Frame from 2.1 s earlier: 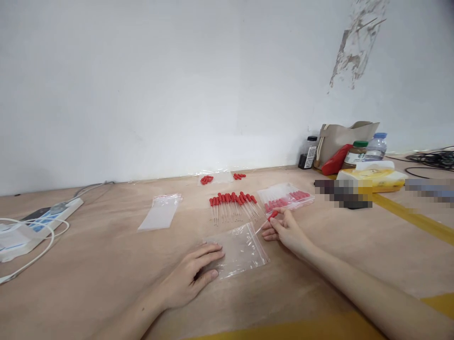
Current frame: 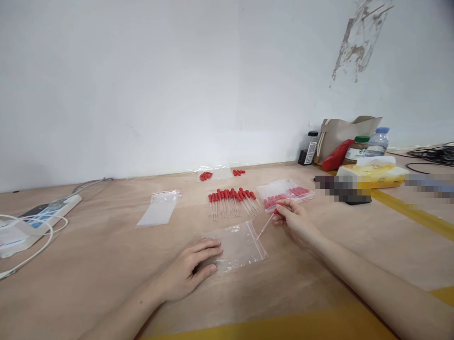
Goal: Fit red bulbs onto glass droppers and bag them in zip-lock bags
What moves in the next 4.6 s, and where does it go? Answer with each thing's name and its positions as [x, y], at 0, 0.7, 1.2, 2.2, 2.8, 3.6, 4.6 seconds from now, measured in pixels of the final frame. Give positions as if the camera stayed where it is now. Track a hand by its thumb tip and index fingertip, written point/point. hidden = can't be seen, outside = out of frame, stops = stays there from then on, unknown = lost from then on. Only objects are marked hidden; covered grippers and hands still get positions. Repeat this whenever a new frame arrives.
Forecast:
glass dropper with red bulb: [270, 221] [245, 241] [236, 251] [238, 254] stops
glass dropper with red bulb: [256, 201] [256, 201] [256, 201] hidden [273, 219] [263, 226] [239, 251]
left hand: [214, 267]/[225, 251] [214, 268]/[224, 246] [216, 267]/[228, 248] [215, 261]/[228, 251] [214, 260]/[228, 252] [215, 260]/[229, 250] [215, 259]/[217, 262]
right hand: [275, 206]/[279, 204] [259, 241]/[260, 236] [255, 254]/[251, 246] [245, 199]/[243, 192] [271, 218]/[278, 202] [264, 219]/[272, 213] [263, 214]/[263, 216]

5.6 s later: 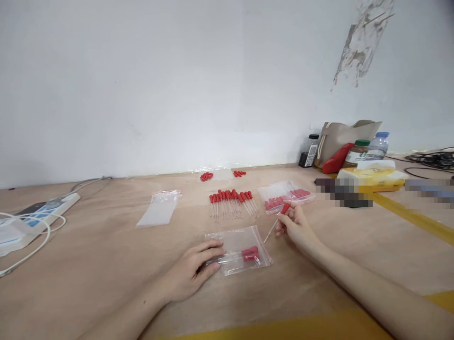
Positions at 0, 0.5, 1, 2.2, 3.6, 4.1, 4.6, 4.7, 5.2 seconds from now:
glass dropper with red bulb: [277, 221] [264, 226] [242, 243] [239, 249] hidden hidden hidden hidden hidden
glass dropper with red bulb: [253, 201] [253, 201] [253, 201] [257, 195] [254, 234] [237, 243] [234, 240] stops
glass dropper with red bulb: hidden hidden hidden hidden hidden hidden [249, 202] [248, 202] [261, 197]
right hand: [277, 215]/[283, 203] [270, 218]/[274, 216] [256, 242]/[248, 241] [255, 197]/[256, 187] [262, 233]/[262, 230] [254, 236]/[250, 242] [254, 202]/[254, 198] [249, 202]/[251, 199] [258, 196]/[259, 187]

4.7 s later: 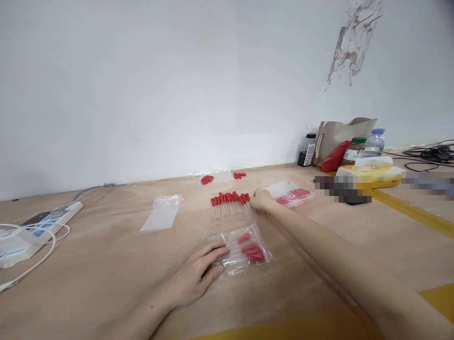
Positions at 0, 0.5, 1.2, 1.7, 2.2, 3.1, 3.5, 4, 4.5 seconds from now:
clear zip-lock bag: [240, 249] [241, 248] [242, 250] [243, 251] [240, 252] [242, 252] [241, 252] [243, 256] [278, 197]
glass dropper with red bulb: [250, 203] [261, 198] [255, 233] [243, 243] [240, 245] [240, 245] [240, 245] hidden hidden
left hand: [221, 267]/[232, 251] [220, 267]/[230, 250] [221, 266]/[231, 249] [221, 265]/[231, 247] [221, 266]/[231, 249] [221, 266]/[231, 249] [221, 267]/[231, 248] [222, 269]/[232, 247] [174, 228]/[170, 218]
right hand: [250, 203]/[252, 200] [259, 197]/[260, 187] [263, 226]/[264, 222] [261, 237]/[256, 232] [265, 247]/[263, 233] [265, 256]/[263, 237] [260, 249]/[262, 234] [253, 243]/[263, 244] [293, 192]/[298, 196]

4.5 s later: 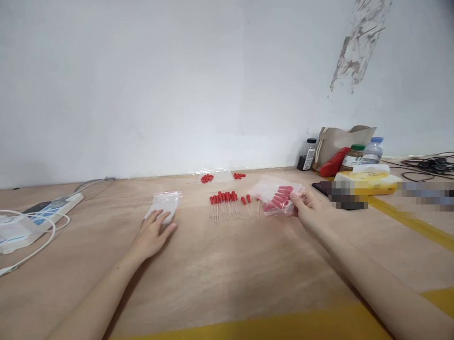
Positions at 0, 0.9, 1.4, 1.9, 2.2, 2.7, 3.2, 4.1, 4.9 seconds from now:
clear zip-lock bag: [275, 196] [268, 199] stops
clear zip-lock bag: [163, 206] [162, 210] [165, 207] [230, 242] [234, 255] [238, 256] [239, 254] stops
glass dropper with red bulb: hidden hidden hidden hidden hidden [276, 221] [262, 233] [251, 248] [244, 256]
left hand: [173, 224]/[169, 214] [166, 226]/[166, 231] [165, 219]/[169, 219] [213, 274]/[226, 255] [207, 269]/[224, 262] [218, 274]/[228, 253] [218, 274]/[227, 246] [222, 271]/[231, 247] [222, 272]/[232, 254]
right hand: [291, 193]/[296, 198] [263, 207]/[274, 222] [256, 201]/[254, 203] unknown

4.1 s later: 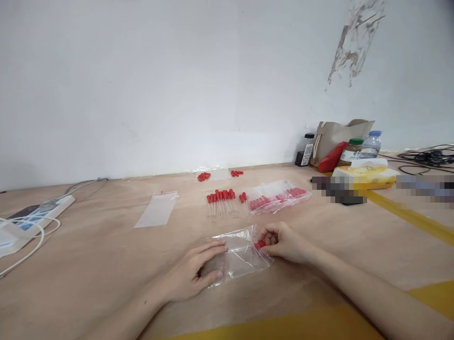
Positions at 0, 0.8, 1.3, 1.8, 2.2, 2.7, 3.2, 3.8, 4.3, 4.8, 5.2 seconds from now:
glass dropper with red bulb: [250, 247] [243, 258] stops
glass dropper with red bulb: [246, 202] [246, 202] [246, 197] [245, 193] [274, 218] [255, 241] [244, 247] [242, 254] stops
glass dropper with red bulb: [243, 205] [243, 205] [243, 205] [243, 205] [243, 205] [243, 205] [243, 205] [243, 205] [243, 205] [252, 193] [276, 216]
left hand: [220, 273]/[229, 248] [219, 274]/[230, 255] [216, 266]/[229, 258] [216, 267]/[229, 258] [217, 266]/[229, 259] [215, 267]/[226, 246] [216, 268]/[225, 248] [216, 267]/[228, 253] [216, 266]/[222, 262] [216, 267]/[227, 256] [216, 266]/[227, 257]
right hand: [260, 251]/[261, 245] [263, 237]/[265, 243] unknown

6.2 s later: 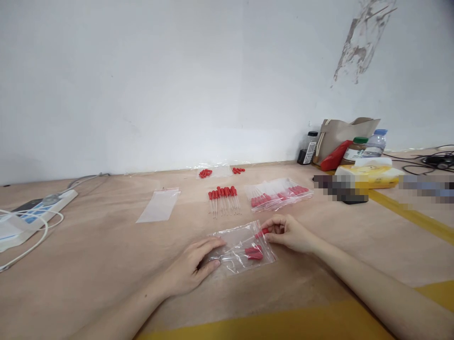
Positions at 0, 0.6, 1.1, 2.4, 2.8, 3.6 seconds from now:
glass dropper with red bulb: [254, 236] [253, 240] [242, 245] stops
glass dropper with red bulb: [236, 197] [236, 197] [236, 197] [237, 196] [276, 212] [269, 217]
left hand: [218, 262]/[228, 244] [218, 262]/[227, 244] [218, 262]/[227, 246] [219, 262]/[222, 259] [218, 263]/[228, 252] [219, 262]/[227, 242]
right hand: [264, 237]/[261, 233] [266, 241]/[260, 241] [259, 240]/[256, 240] [238, 196]/[237, 194] [275, 206]/[282, 192] [270, 212]/[279, 207]

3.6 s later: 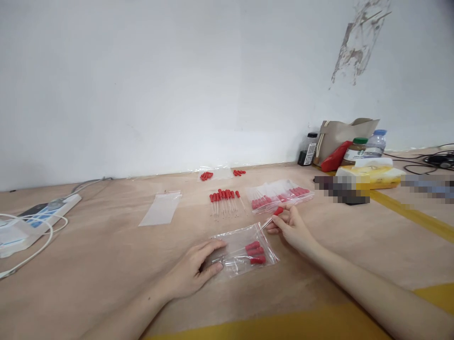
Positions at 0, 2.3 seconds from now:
glass dropper with red bulb: [270, 219] [237, 238]
glass dropper with red bulb: [240, 200] [253, 191]
right hand: [271, 214]/[280, 209] [251, 190]/[251, 176]

